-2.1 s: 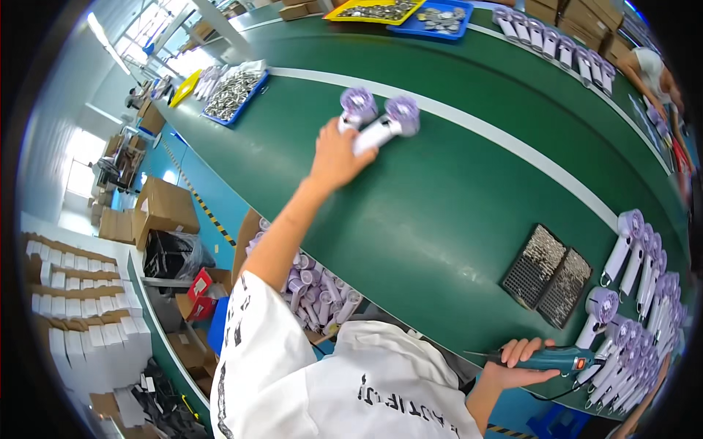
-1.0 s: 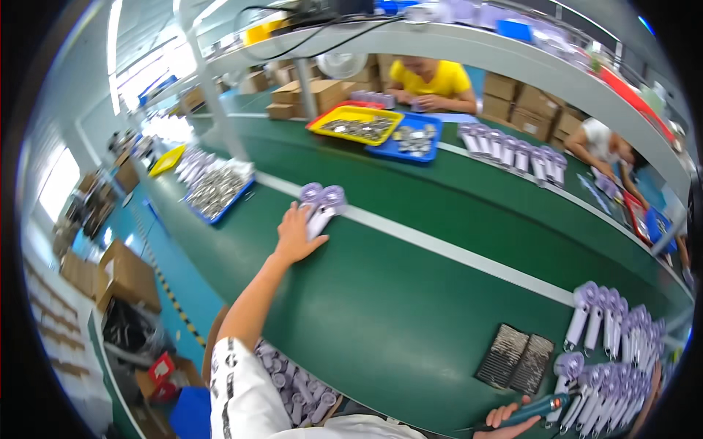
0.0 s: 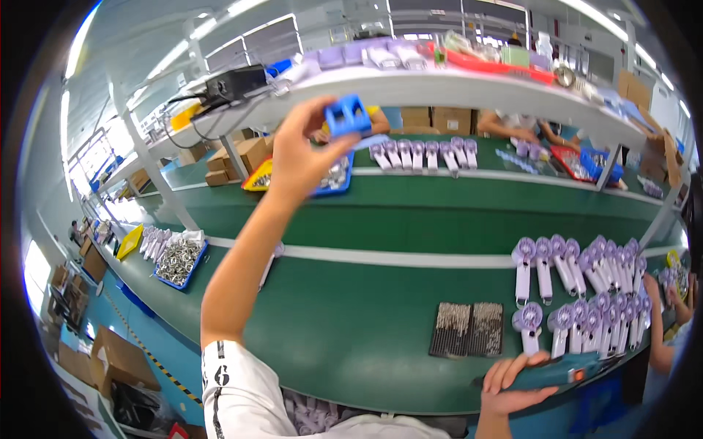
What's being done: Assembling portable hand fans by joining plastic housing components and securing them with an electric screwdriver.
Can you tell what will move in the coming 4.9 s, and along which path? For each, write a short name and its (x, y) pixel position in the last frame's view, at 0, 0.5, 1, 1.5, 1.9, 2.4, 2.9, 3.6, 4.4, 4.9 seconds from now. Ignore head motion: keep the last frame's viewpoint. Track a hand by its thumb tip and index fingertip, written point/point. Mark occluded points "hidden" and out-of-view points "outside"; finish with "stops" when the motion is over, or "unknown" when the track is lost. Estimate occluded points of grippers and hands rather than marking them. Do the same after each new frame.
teal electric screwdriver: (549, 374) (527, 320) (511, 304) (472, 305) (473, 291) (461, 307) (491, 318) (495, 374) (474, 347) (474, 346)
blue magnetizer block: (347, 116) (418, 332) (421, 343) (405, 356) (412, 357) (410, 364) (398, 354) hidden hidden hidden
left hand: (364, 137)/(347, 104) (414, 347)/(412, 307) (421, 359)/(415, 319) (412, 367)/(403, 327) (413, 370)/(404, 333) (412, 377)/(401, 343) (393, 366)/(383, 331) (272, 198)/(251, 156) (355, 427)/(342, 420) (343, 410)/(333, 409)
right hand: (560, 389)/(535, 359) (552, 363)/(494, 297) (520, 344)/(450, 289) (475, 341)/(427, 293) (481, 327)/(427, 296) (469, 337)/(423, 313) (512, 350)/(464, 310) (518, 378)/(472, 366) (488, 333)/(463, 330) (487, 335)/(461, 331)

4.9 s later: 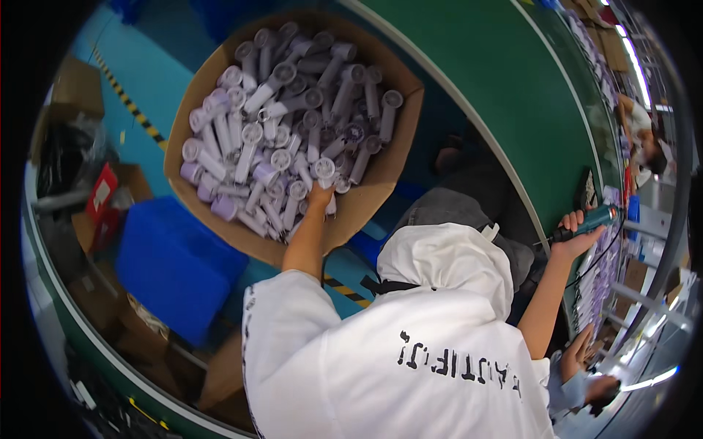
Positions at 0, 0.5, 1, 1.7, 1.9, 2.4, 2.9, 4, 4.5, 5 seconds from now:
teal electric screwdriver: (585, 223) (582, 227) (574, 229) (572, 236) (570, 235) (571, 235) (575, 234) (620, 237) (623, 230) (623, 235)
lilac hand fan: outside outside outside outside outside outside (609, 79) (589, 179) (588, 182) (588, 188)
lilac hand fan: outside outside outside outside outside outside (593, 49) (574, 161) (571, 171) (560, 167)
lilac hand fan: (325, 181) (301, 206) (576, 161) (568, 130) (565, 124) stops
lilac hand fan: hidden hidden (587, 122) (570, 139) stops
left hand: (335, 186)/(319, 179) (305, 204)/(300, 201) (561, 180)/(554, 159) (561, 140)/(543, 133) (554, 131)/(537, 108) outside (591, 48)/(592, 70) (579, 170)/(561, 188) (581, 181)/(557, 188) (562, 186)/(555, 180)
right hand: (602, 225)/(587, 203) (595, 234)/(581, 210) (585, 236)/(575, 215) (577, 243)/(571, 220) (576, 240)/(571, 219) (576, 241)/(570, 220) (581, 240)/(574, 218) (618, 272)/(622, 214) (625, 258)/(623, 208) (627, 260)/(627, 220)

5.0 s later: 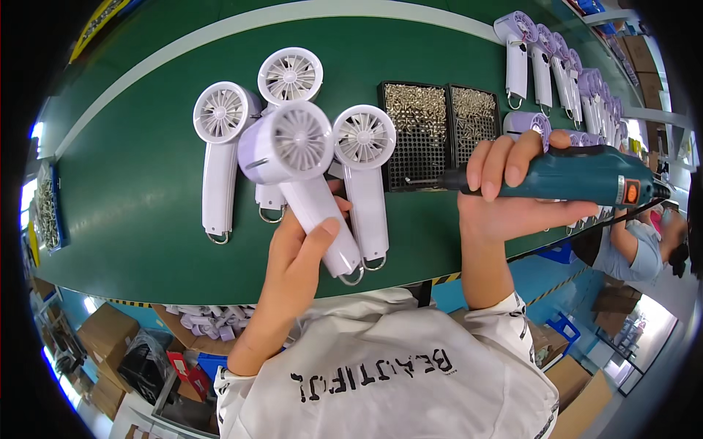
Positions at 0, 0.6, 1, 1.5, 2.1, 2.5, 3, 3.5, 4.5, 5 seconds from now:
teal electric screwdriver: (566, 178) (570, 195) (572, 221) (565, 254) (509, 336) (498, 349) (473, 369) (503, 383) (553, 252) (562, 292)
lilac hand fan: (366, 184) (366, 184) (366, 184) (366, 184) (366, 182) (366, 180) (371, 176) (351, 187) (99, 131) (99, 131)
lilac hand fan: (308, 192) (215, 255) (176, 207) (177, 212) (177, 212) (177, 212) (177, 212) (177, 212) (178, 207) (228, 252)
left hand: (330, 219)/(337, 193) (248, 282)/(230, 244) (179, 233)/(157, 217) (385, 263)/(381, 252) (382, 256)/(382, 247) (383, 257)/(384, 247) (385, 258)/(394, 235) (361, 253)/(369, 229) (176, 210)/(140, 166) (282, 279)/(224, 261)
right hand: (597, 229)/(562, 134) (603, 227)/(579, 148) (608, 261)/(588, 176) (596, 286)/(582, 212) (493, 351)/(488, 314) (445, 351)/(465, 320) (401, 340)/(424, 327) (509, 419)/(507, 374) (566, 301)/(551, 218) (579, 341)/(582, 250)

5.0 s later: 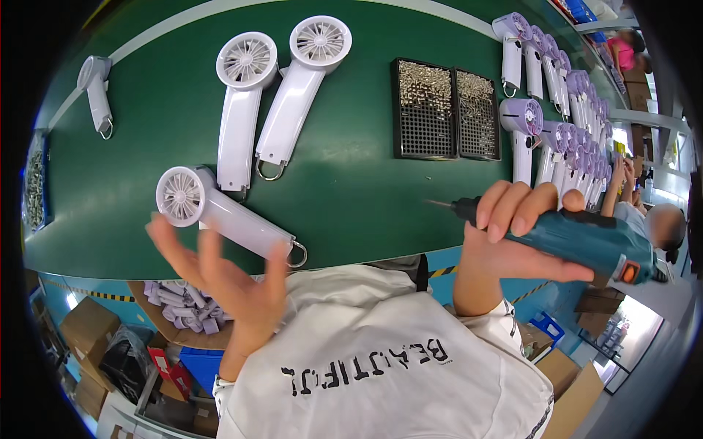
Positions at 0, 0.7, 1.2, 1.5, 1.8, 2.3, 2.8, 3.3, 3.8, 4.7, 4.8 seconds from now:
teal electric screwdriver: (566, 236) (548, 194) (542, 188) (568, 231) (561, 253) (551, 264) (547, 286) (399, 373) (351, 379) (272, 296) (258, 281)
lilac hand fan: (225, 215) (221, 217) (221, 217) (221, 217) (221, 217) (221, 217) (221, 217) (221, 218) (230, 213) (218, 202) (200, 202)
left hand: (284, 243)/(226, 213) (381, 244)/(385, 230) (387, 232)/(391, 217) (398, 223)/(396, 201) (392, 241)/(389, 235) (382, 261)/(383, 252) (378, 277)/(377, 271) (284, 266)/(263, 238) (292, 264)/(273, 237) (270, 262)/(243, 238) (259, 247)/(231, 226)
right hand: (587, 287)/(579, 189) (562, 248)/(543, 153) (560, 241)/(533, 149) (590, 270)/(583, 192) (594, 290)/(580, 222) (590, 296)/(553, 241) (581, 322)/(530, 278) (437, 407)/(341, 349) (382, 409)/(296, 337) (313, 346)/(253, 266) (282, 319)/(230, 247)

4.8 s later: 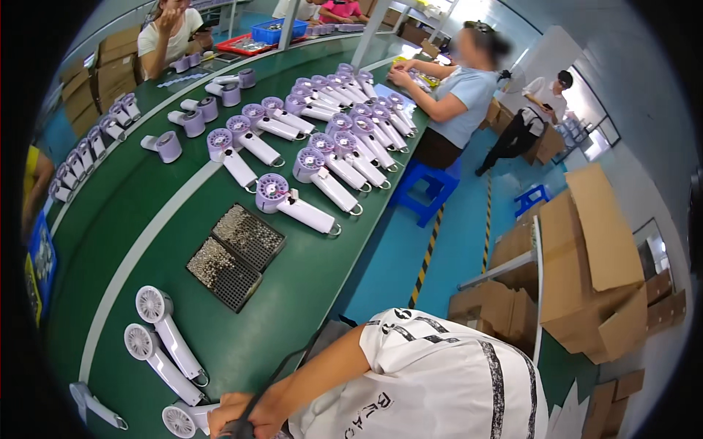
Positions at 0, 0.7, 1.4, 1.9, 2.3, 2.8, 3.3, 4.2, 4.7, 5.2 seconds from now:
teal electric screwdriver: (233, 431) (284, 278) (295, 289) (275, 290) (289, 283) (279, 287) (281, 283) (278, 271) (280, 278) (281, 280)
lilac hand fan: (193, 419) (141, 429) (93, 370) (90, 393) (98, 375) (98, 391) stops
left hand: (242, 418)/(221, 420) (164, 438)/outside (105, 378)/(88, 376) (103, 397)/(96, 409) (94, 392)/(101, 391) unknown
right hand: outside/(210, 426) (298, 270)/(265, 281) (307, 290)/(273, 303) (290, 286)/(260, 301) (297, 279)/(267, 295) (294, 282)/(261, 301) (288, 268)/(259, 281) (280, 259)/(258, 266) (284, 270)/(263, 277) (281, 268)/(260, 277)

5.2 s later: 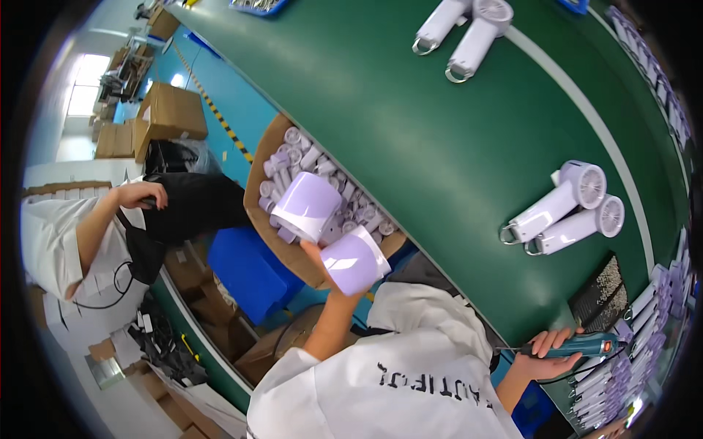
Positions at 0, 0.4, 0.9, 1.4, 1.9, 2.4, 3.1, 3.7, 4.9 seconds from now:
teal electric screwdriver: (571, 347) (566, 345) (567, 339) (567, 350) (569, 348) (569, 349) (628, 393) (630, 365) (616, 375)
lilac hand fan: (558, 201) (558, 201) (558, 201) (558, 201) (558, 201) (558, 201) (554, 217) (555, 233) (557, 242)
lilac hand fan: (305, 211) (490, 140) (440, 114) (494, 120) (494, 148) (519, 149) stops
lilac hand fan: (354, 261) (511, 184) (534, 172) stops
left hand: (359, 239)/(323, 227) (489, 205)/(482, 179) (456, 125)/(450, 114) (512, 156)/(483, 95) (494, 164)/(491, 105) (514, 163)/(518, 135) (536, 285)/(564, 266) (531, 300)/(568, 276) (544, 324)/(559, 315)
right hand: (580, 352)/(580, 326) (572, 353)/(574, 327) (573, 345)/(575, 320) (571, 354)/(574, 332) (571, 358)/(573, 333) (570, 357)/(572, 332) (608, 421)/(646, 380) (612, 398)/(643, 340) (613, 406)/(640, 356)

